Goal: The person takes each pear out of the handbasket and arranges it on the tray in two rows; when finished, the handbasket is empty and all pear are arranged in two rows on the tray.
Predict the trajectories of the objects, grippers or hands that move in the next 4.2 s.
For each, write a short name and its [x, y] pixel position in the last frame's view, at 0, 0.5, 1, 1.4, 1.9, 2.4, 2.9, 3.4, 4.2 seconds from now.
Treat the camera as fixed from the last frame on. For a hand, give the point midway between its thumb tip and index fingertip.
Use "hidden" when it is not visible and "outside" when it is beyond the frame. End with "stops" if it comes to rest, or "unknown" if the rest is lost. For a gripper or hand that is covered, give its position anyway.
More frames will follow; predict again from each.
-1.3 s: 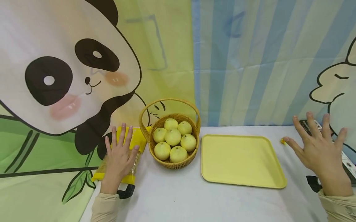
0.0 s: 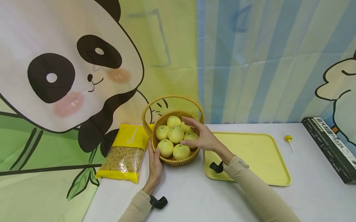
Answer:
pale yellow-green pear: [176, 134] [176, 134] [176, 134] [176, 134] [175, 134] [175, 134] [174, 134] [184, 135] [216, 130]
right hand: [180, 130] [172, 130] [170, 129] [169, 129] [170, 135] [169, 135] [168, 134] [178, 134] [212, 128]

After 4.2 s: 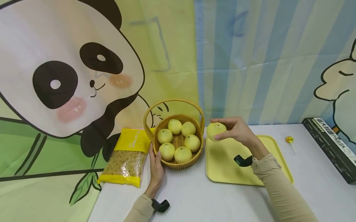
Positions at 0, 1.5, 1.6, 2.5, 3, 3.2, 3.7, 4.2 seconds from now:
right hand: [212, 130] [213, 134] [213, 134] [212, 133] [209, 127] [204, 129] [184, 136] [172, 131]

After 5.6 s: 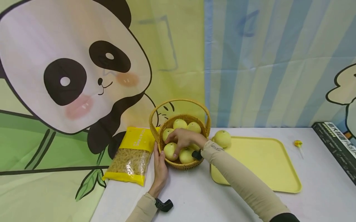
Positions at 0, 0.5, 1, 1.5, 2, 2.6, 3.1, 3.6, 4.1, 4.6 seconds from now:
pale yellow-green pear: [171, 152] [172, 152] [172, 152] [172, 145] [179, 143] [200, 140] [224, 136] [238, 136] [244, 139] [241, 140]
right hand: [168, 151] [168, 153] [168, 153] [167, 147] [173, 142] [196, 138] [221, 133] [236, 131] [241, 134] [239, 136]

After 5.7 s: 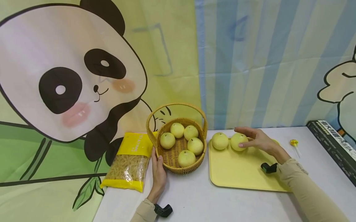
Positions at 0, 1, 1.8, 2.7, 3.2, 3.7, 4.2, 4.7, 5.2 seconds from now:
pale yellow-green pear: [186, 158] [186, 158] [186, 158] [186, 158] [185, 158] [179, 149] [183, 142] [191, 143] [208, 141]
right hand: [237, 137] [196, 136] [172, 135] [176, 157] [178, 159] [175, 151] [179, 141] [186, 141] [203, 140]

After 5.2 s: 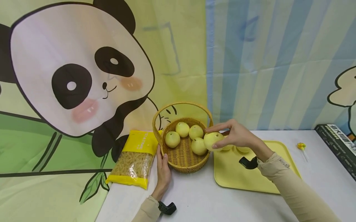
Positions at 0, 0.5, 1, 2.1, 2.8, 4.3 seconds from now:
pale yellow-green pear: [214, 141] [240, 136] [263, 136] [266, 144] stops
right hand: [209, 139] [236, 132] [259, 131] [263, 139] [261, 136] [198, 133]

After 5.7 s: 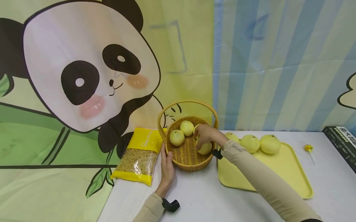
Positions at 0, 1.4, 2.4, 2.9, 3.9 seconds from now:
pale yellow-green pear: [204, 147] [196, 147] [249, 141] [287, 136] [287, 145]
right hand: [193, 143] [188, 149] [244, 138] [282, 131] [283, 141]

